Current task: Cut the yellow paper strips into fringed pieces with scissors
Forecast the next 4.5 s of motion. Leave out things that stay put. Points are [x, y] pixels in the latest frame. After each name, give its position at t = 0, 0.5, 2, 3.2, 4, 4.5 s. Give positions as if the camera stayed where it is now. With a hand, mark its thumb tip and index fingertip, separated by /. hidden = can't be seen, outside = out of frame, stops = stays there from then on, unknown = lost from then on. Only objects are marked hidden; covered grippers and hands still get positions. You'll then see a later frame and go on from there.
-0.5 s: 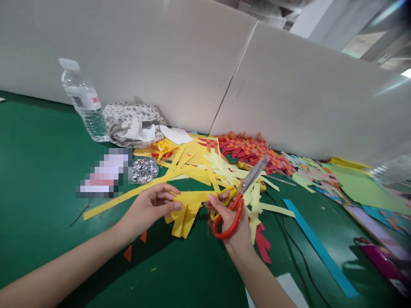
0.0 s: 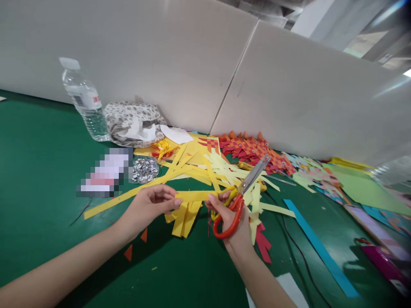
red and yellow handled scissors: [240, 195] [240, 195] [238, 194] [224, 197] [222, 200] [221, 200]
folded yellow paper strip: [193, 196] [195, 196] [194, 195] [184, 210] [188, 214] [189, 220]
left hand: [182, 201]/[177, 198] [181, 197]/[177, 195] [178, 191]/[174, 193] [193, 222]/[189, 230] [195, 226]/[185, 228] [194, 235]/[186, 230]
right hand: [211, 194]/[223, 197] [212, 194]/[225, 197] [211, 194]/[222, 196] [197, 204]/[211, 206] [190, 216]/[206, 209] [190, 214]/[207, 209]

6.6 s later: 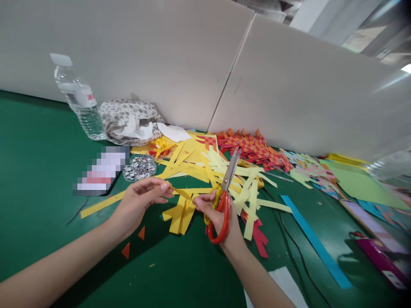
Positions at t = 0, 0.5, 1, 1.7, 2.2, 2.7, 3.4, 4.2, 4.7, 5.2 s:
red and yellow handled scissors: [223, 192] [245, 190] [237, 189] [213, 199] [215, 195] [214, 197] [204, 198] [195, 206] stops
folded yellow paper strip: [183, 193] [191, 193] [191, 193] [191, 217] [192, 212] [191, 214] [179, 196] [176, 194] stops
left hand: [168, 185]/[168, 187] [177, 194]/[175, 188] [176, 194]/[173, 193] [181, 211]/[179, 205] [185, 210]/[178, 201] [186, 207]/[177, 207] [174, 187]/[168, 191] [168, 184]/[164, 188] stops
right hand: [197, 200]/[211, 200] [210, 193]/[226, 194] [208, 194]/[223, 193] [189, 222]/[206, 208] [190, 210]/[207, 204] [189, 210]/[205, 206] [190, 209]/[203, 201] [187, 216]/[199, 209] [186, 218]/[203, 216] [186, 218]/[201, 214]

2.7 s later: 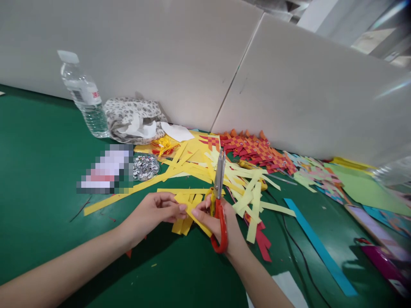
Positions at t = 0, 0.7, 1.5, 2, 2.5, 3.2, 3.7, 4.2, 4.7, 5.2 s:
red and yellow handled scissors: [218, 198] [207, 199] [198, 207] stops
folded yellow paper strip: [194, 215] [182, 197] [179, 194] stops
left hand: [190, 207]/[180, 208] [178, 187]/[172, 191] [171, 184]/[168, 188] [172, 183]/[169, 186] [171, 183]/[169, 187] [173, 184]/[170, 187] [171, 183]/[169, 185] [176, 190]/[172, 189] [178, 192]/[174, 193] [177, 192]/[173, 193]
right hand: [192, 211]/[208, 207] [193, 209]/[206, 202] [189, 216]/[202, 210] [188, 218]/[206, 217] [188, 218]/[204, 215] [187, 218]/[206, 219] [186, 218]/[208, 221] [188, 219]/[205, 216] [187, 220]/[208, 221] [185, 220]/[208, 222]

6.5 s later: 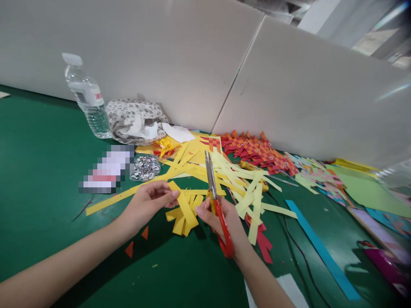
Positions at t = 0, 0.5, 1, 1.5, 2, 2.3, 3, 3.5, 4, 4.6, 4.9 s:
red and yellow handled scissors: [215, 198] [209, 202] [211, 200] [216, 196] [213, 198] [215, 196] [222, 195] stops
folded yellow paper strip: [184, 204] [184, 204] [184, 204] [184, 200] [184, 200] [184, 201] [185, 195] stops
right hand: [193, 214]/[206, 210] [188, 224]/[202, 213] [191, 219]/[203, 210] [194, 217]/[208, 206] [193, 220]/[206, 208] [194, 219]/[208, 208] [198, 212]/[213, 203] [198, 210]/[213, 204] [197, 213]/[213, 204] stops

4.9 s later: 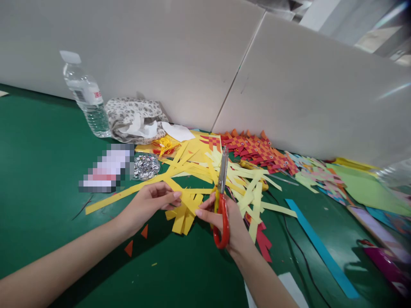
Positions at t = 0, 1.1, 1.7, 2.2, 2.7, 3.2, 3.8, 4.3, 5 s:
red and yellow handled scissors: [220, 194] [199, 207] [199, 207] [200, 206] [210, 198] [212, 199] [214, 195] [224, 191] [228, 190]
folded yellow paper strip: [184, 196] [181, 197] [181, 199] [180, 199] [181, 196] [183, 200] [182, 197] [195, 185] [182, 181]
left hand: [182, 193]/[176, 199] [178, 191]/[176, 192] [177, 192]/[176, 192] [178, 192]/[175, 193] [179, 192]/[175, 195] [183, 197]/[177, 200] [182, 194]/[175, 197] [179, 191]/[176, 189] [171, 193]/[168, 191]
right hand: [194, 211]/[211, 205] [188, 220]/[207, 215] [188, 220]/[210, 217] [191, 217]/[211, 216] [197, 206]/[213, 211] [193, 221]/[205, 209] [195, 215]/[207, 206] [203, 201]/[215, 199] [209, 193]/[219, 197]

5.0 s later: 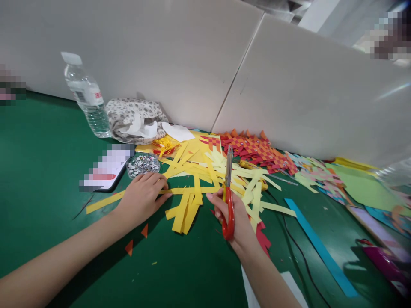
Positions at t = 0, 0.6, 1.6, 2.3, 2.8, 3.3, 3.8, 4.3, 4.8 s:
red and yellow handled scissors: [227, 189] [228, 188] [221, 186] [219, 192] [221, 190] [222, 189] [242, 187] [237, 189] [227, 191]
long yellow paper strip: [190, 191] [193, 185] [196, 210] [199, 217] [196, 205] [194, 207] [202, 206] [203, 202] [200, 192]
left hand: [171, 192]/[168, 190] [179, 187]/[174, 197] [188, 219]/[182, 223] [190, 228]/[182, 232] [187, 216]/[180, 222] [187, 217]/[177, 224] [190, 224]/[181, 222] [187, 210]/[179, 211] [187, 208]/[175, 207]
right hand: [209, 192]/[218, 197] [208, 194]/[218, 196] [209, 202]/[216, 191] [208, 205]/[214, 197] [204, 201]/[215, 193] [207, 201]/[216, 193] [218, 194]/[230, 191] [215, 196]/[227, 192] [202, 203]/[217, 196]

